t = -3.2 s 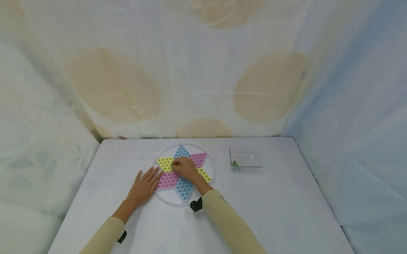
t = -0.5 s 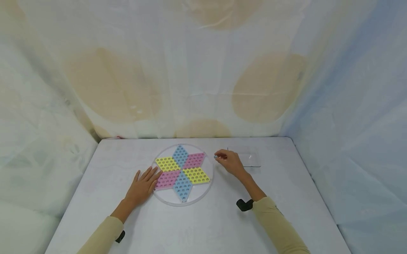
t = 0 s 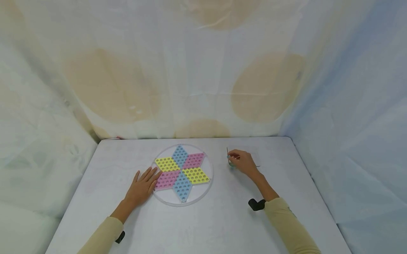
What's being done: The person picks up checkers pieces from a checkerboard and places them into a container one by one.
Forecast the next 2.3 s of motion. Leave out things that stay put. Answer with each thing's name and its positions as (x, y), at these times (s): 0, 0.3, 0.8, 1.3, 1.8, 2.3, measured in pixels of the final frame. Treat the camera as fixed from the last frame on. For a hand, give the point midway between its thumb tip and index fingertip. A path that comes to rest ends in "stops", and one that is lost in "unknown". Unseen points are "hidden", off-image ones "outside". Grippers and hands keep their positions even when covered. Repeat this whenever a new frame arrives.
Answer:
blue-green glass marble: (229, 157) (236, 158) (239, 159) (239, 161) (237, 168) (237, 168)
right hand: (231, 157) (238, 158) (241, 159) stops

